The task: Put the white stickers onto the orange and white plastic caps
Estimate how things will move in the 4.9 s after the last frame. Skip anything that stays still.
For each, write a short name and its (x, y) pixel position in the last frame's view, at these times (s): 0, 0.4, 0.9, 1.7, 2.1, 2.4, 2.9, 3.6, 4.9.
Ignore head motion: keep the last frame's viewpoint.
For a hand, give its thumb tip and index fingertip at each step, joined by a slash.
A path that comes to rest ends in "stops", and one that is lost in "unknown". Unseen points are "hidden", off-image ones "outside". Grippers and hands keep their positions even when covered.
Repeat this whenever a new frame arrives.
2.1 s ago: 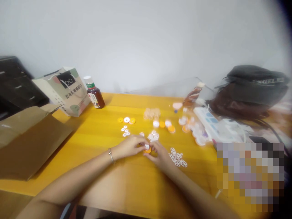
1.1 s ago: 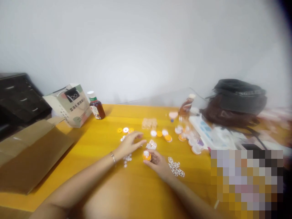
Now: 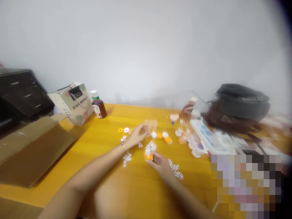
orange and white cap assembly: (148, 156) (148, 158) (149, 159) (148, 160) (147, 160) (147, 162) (146, 163) (143, 168) (145, 163)
clear plastic cap: (146, 130) (142, 146) (147, 154) (146, 155) (146, 155) (145, 156) (144, 158) (142, 162) (144, 156)
left hand: (148, 132)/(148, 127) (144, 149)/(144, 142) (147, 157)/(148, 149) (146, 156)/(146, 152) (145, 156)/(148, 151) (146, 156)/(146, 152) (144, 157)/(151, 155) (143, 163)/(149, 163) (143, 157)/(150, 153)
right hand: (146, 160)/(145, 153) (145, 162)/(144, 154) (145, 162)/(143, 159) (146, 163)/(145, 165) (146, 162)/(146, 165) (144, 164)/(144, 165) (143, 165)/(142, 163) (143, 169)/(143, 174) (144, 163)/(143, 167)

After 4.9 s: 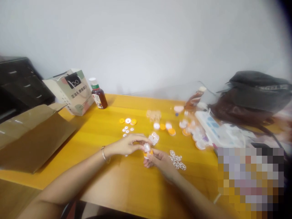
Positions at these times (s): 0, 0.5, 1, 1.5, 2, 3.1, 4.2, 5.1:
orange and white cap assembly: (148, 153) (150, 153) (149, 152) (150, 153) (149, 153) (149, 153) (148, 159) (148, 158)
left hand: (146, 147)/(153, 144) (149, 149)/(156, 141) (151, 149)/(152, 142) (150, 149)/(154, 141) (150, 152)/(151, 144) (148, 147)/(152, 141) (146, 150)/(155, 145) (148, 151)/(153, 147)

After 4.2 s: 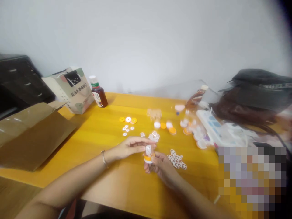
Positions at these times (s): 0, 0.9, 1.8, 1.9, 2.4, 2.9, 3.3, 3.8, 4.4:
orange and white cap assembly: (148, 158) (148, 157) (147, 160) (147, 156) (148, 154) (149, 153) (149, 159) (149, 150) (152, 155)
left hand: (147, 149)/(155, 144) (148, 150)/(153, 146) (146, 150)/(154, 148) (146, 149)/(154, 145) (145, 146)/(148, 136) (146, 146)/(150, 140) (151, 152)/(152, 154) (151, 154)/(151, 150) (151, 154)/(154, 152)
right hand: (151, 157)/(147, 162) (147, 157)/(145, 161) (147, 158)/(146, 164) (148, 156)/(146, 161) (145, 156)/(145, 157) (147, 154)/(146, 155) (148, 158)/(146, 163) (151, 152)/(146, 154) (157, 147)/(146, 160)

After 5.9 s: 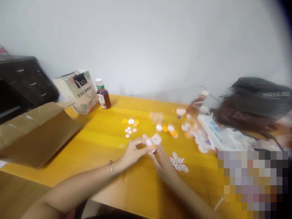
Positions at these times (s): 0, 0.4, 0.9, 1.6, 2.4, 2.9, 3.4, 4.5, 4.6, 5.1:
orange and white cap assembly: (152, 148) (155, 148) (190, 141) (189, 135) (190, 139) stops
clear plastic cap: (149, 143) (157, 146) hidden hidden hidden hidden hidden hidden hidden hidden
orange plastic disc: (125, 121) (125, 121) (125, 121) (125, 121) (125, 121) (125, 121) (125, 121) (131, 129) (140, 145) (142, 152)
small white disc: (127, 136) (127, 136) (127, 136) (127, 136) (127, 135) (142, 152) (142, 153) (142, 153) (142, 153) hidden
left hand: (153, 148)/(153, 147) (154, 156)/(155, 139) (135, 154)/(144, 150) (126, 141)/(133, 138) (127, 136)/(130, 133) (142, 151)/(143, 152) (141, 151)/(143, 148) (130, 133)/(130, 127) (138, 148)/(139, 140) (140, 156)/(143, 146)
right hand: (150, 152)/(148, 149) (153, 151)/(154, 143) (185, 142)/(190, 142) (187, 136)/(192, 138) (147, 164)/(150, 166) stops

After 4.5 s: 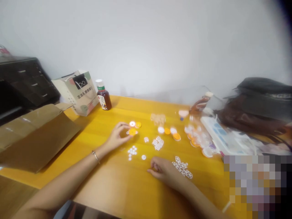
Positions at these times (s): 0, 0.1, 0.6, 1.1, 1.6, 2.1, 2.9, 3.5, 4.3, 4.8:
orange plastic disc: (132, 131) (142, 149) (144, 156) (144, 156) (144, 156) (144, 156) (146, 157) (145, 156) (145, 156) (147, 155)
left hand: (131, 136)/(131, 130) (139, 152)/(141, 144) (142, 160)/(145, 150) (120, 147)/(121, 149) (121, 148)/(122, 149) (133, 150)/(133, 149) (145, 162)/(148, 161) (144, 157)/(144, 157) (144, 157)/(146, 154) (144, 160)/(148, 155)
right hand: (151, 170)/(154, 170) (151, 170)/(154, 170) (151, 170)/(154, 170) (151, 169)/(154, 170) (151, 169)/(154, 170) (149, 165)/(151, 167) (147, 160)/(147, 164) (148, 162)/(147, 153) (149, 160)/(147, 153) (151, 159)/(148, 155)

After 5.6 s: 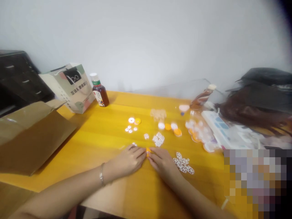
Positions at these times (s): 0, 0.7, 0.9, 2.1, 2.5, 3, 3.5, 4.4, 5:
orange plastic disc: (148, 152) (147, 154) (147, 154) (146, 155) (147, 156) stops
tiny white plastic piece: hidden hidden hidden (141, 147) hidden hidden hidden (146, 156) (146, 155)
left hand: (144, 160)/(147, 156) (131, 133)/(133, 131) (133, 141)/(135, 141) (140, 148)/(141, 147) (144, 154)/(143, 155) (145, 156)/(145, 157) (143, 159)/(143, 158) (147, 152)/(148, 152) (148, 154)/(146, 154)

